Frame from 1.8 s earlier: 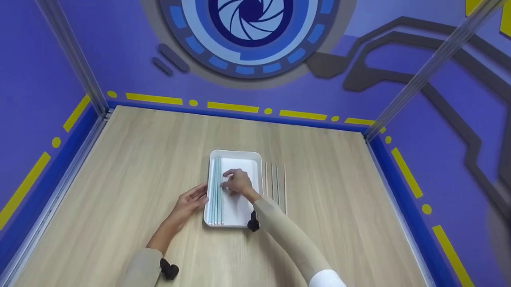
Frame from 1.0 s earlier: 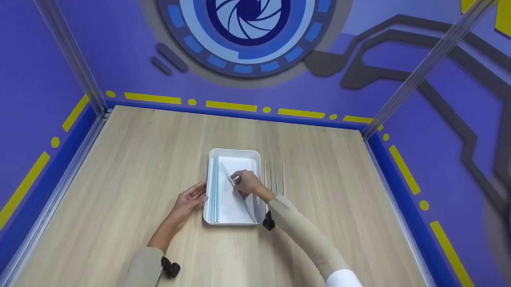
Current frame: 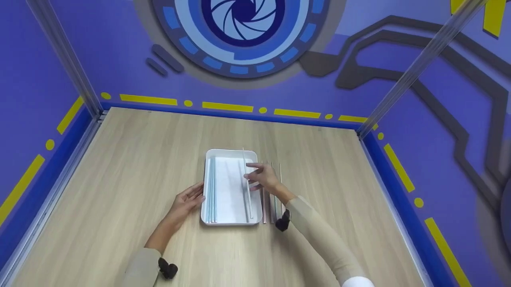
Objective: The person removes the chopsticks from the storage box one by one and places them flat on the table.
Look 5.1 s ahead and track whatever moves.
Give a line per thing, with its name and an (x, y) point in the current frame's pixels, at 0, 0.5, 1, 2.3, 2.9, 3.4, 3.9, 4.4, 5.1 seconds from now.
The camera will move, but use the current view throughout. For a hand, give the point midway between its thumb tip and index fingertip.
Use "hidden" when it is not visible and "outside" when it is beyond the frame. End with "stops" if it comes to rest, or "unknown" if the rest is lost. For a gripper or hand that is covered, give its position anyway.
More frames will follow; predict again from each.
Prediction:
pale green chopstick: (248, 183) (259, 180) (277, 183) (288, 193) stops
right hand: (248, 174) (261, 173) (279, 175) (289, 186) (292, 185) (274, 178) (240, 174) (222, 184) (220, 186)

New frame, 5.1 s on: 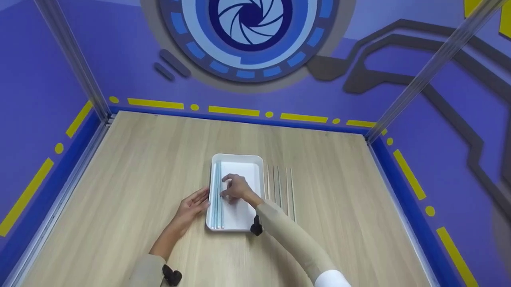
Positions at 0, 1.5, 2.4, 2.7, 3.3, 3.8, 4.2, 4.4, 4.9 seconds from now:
light blue chopstick: (220, 195) (244, 184) (270, 183) (281, 186) (300, 199) stops
right hand: (225, 191) (247, 181) (273, 180) (285, 182) (302, 195) (303, 196) (302, 196) (303, 194) (283, 180)

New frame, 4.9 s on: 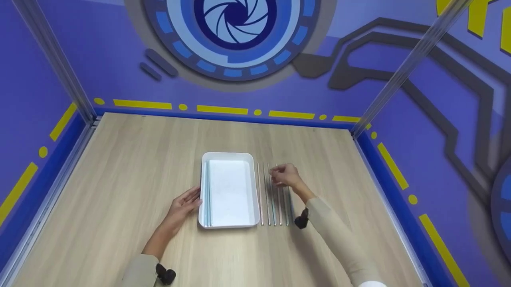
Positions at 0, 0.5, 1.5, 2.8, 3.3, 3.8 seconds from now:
pale green chopstick: (210, 193) (210, 193) (210, 193) (228, 187) (231, 182) (240, 180)
right hand: (273, 176) (237, 178) (214, 187) (227, 180) (230, 177) (240, 176)

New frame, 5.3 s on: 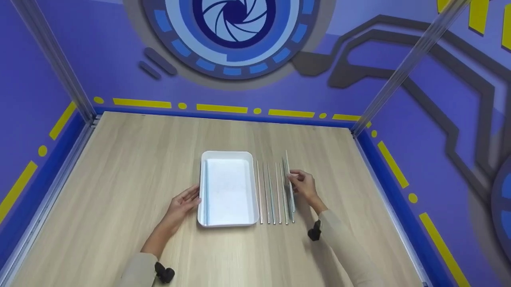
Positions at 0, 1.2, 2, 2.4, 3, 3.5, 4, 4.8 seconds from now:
pale green chopstick: (291, 181) (296, 192) stops
light blue chopstick: (207, 192) (207, 192) (207, 192) (207, 192) (207, 192) (207, 191) (212, 191) (226, 190)
right hand: (291, 177) (296, 188) (293, 182) (276, 174) (230, 179) (211, 186) (215, 188) (227, 189)

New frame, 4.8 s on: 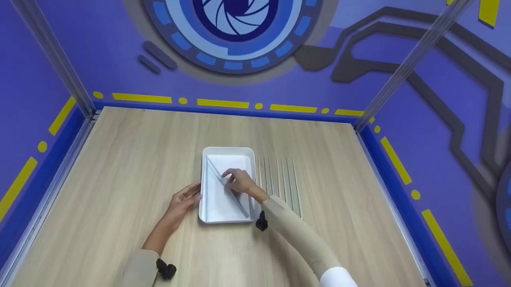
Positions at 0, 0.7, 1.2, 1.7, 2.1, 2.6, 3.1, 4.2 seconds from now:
light blue chopstick: (227, 186) (239, 181) (247, 176) (259, 174) (271, 176) (287, 178) (303, 183) (304, 190)
right hand: (228, 185) (239, 175) (247, 172) (260, 171) (272, 172) (289, 173) (305, 177) (305, 185)

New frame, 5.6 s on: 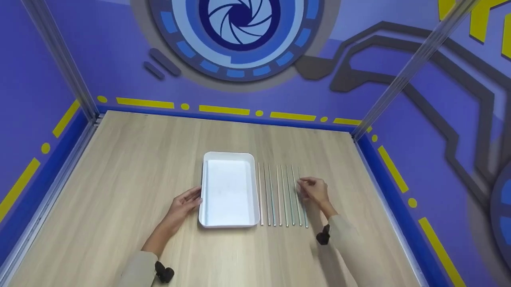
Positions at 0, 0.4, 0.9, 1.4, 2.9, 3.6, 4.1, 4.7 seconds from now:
light blue chopstick: (206, 193) (206, 193) (206, 193) (206, 193) (225, 191) (234, 185) (243, 185) (265, 183)
right hand: (300, 184) (271, 172) (235, 180) (213, 187) (226, 187) (235, 180) (243, 180) (267, 177)

